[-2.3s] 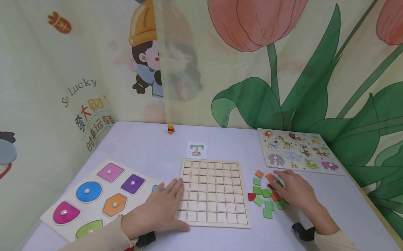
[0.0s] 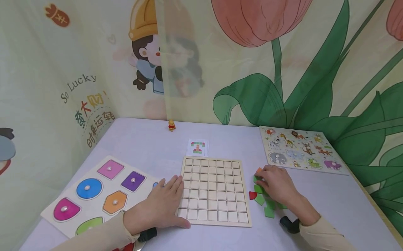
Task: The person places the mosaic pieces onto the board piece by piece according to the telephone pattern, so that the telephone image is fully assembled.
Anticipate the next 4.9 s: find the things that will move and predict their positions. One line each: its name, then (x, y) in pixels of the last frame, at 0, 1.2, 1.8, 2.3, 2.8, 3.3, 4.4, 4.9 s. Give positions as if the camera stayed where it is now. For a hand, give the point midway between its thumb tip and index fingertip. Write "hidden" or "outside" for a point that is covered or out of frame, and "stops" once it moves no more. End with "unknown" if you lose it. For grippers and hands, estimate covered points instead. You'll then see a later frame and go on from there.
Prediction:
light green square tile: (257, 179) (229, 177) stops
right hand: (256, 182) (227, 179) (226, 180) (227, 180) (232, 176) (256, 179) (288, 194) (284, 193)

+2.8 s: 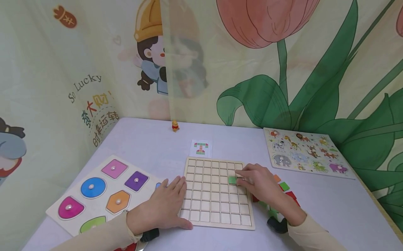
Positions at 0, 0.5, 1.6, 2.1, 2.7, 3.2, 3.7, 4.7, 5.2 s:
red quarter-circle tile: (292, 195) (292, 195) (292, 195) (287, 193) (287, 190) (287, 190) (287, 190) (282, 178) (248, 168)
right hand: (235, 178) (259, 181) (292, 197) (288, 196) (287, 194) (286, 194) (285, 194) (278, 183) (245, 172)

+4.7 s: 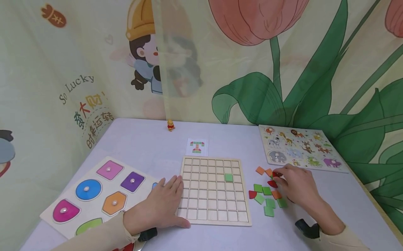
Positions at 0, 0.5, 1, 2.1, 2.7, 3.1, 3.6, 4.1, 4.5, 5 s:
red quarter-circle tile: (277, 174) (244, 166) (231, 167) (228, 169) stops
right hand: (273, 179) (241, 169) (227, 171) (224, 170) (225, 169) (237, 168) (261, 180) (280, 183) (278, 182) (275, 181)

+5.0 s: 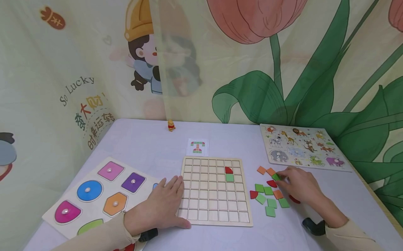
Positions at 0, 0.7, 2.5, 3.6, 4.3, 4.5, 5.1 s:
green square tile: (276, 177) (277, 179) (220, 170) stops
right hand: (276, 181) (277, 182) (219, 171) (222, 169) (246, 171) (253, 178) (259, 190)

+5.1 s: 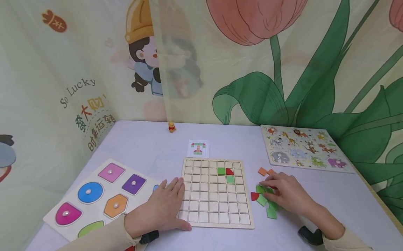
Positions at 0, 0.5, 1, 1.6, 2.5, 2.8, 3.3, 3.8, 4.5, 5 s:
green square tile: (260, 189) (260, 189) (260, 188) (250, 179) (212, 168) stops
right hand: (260, 192) (258, 193) (259, 192) (249, 182) (210, 170) (211, 172) (210, 172) (218, 170) (250, 178) (263, 195)

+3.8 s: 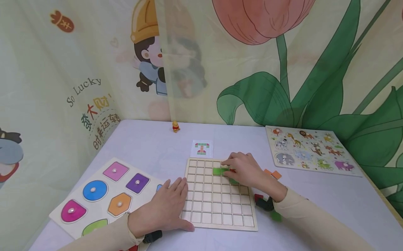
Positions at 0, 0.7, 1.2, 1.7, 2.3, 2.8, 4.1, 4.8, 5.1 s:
green square tile: (273, 193) (273, 193) (273, 193) (274, 194) (273, 193) (255, 185) (210, 170) stops
right hand: (222, 171) (254, 180) (267, 197) (270, 198) (270, 196) (252, 187) (206, 172) stops

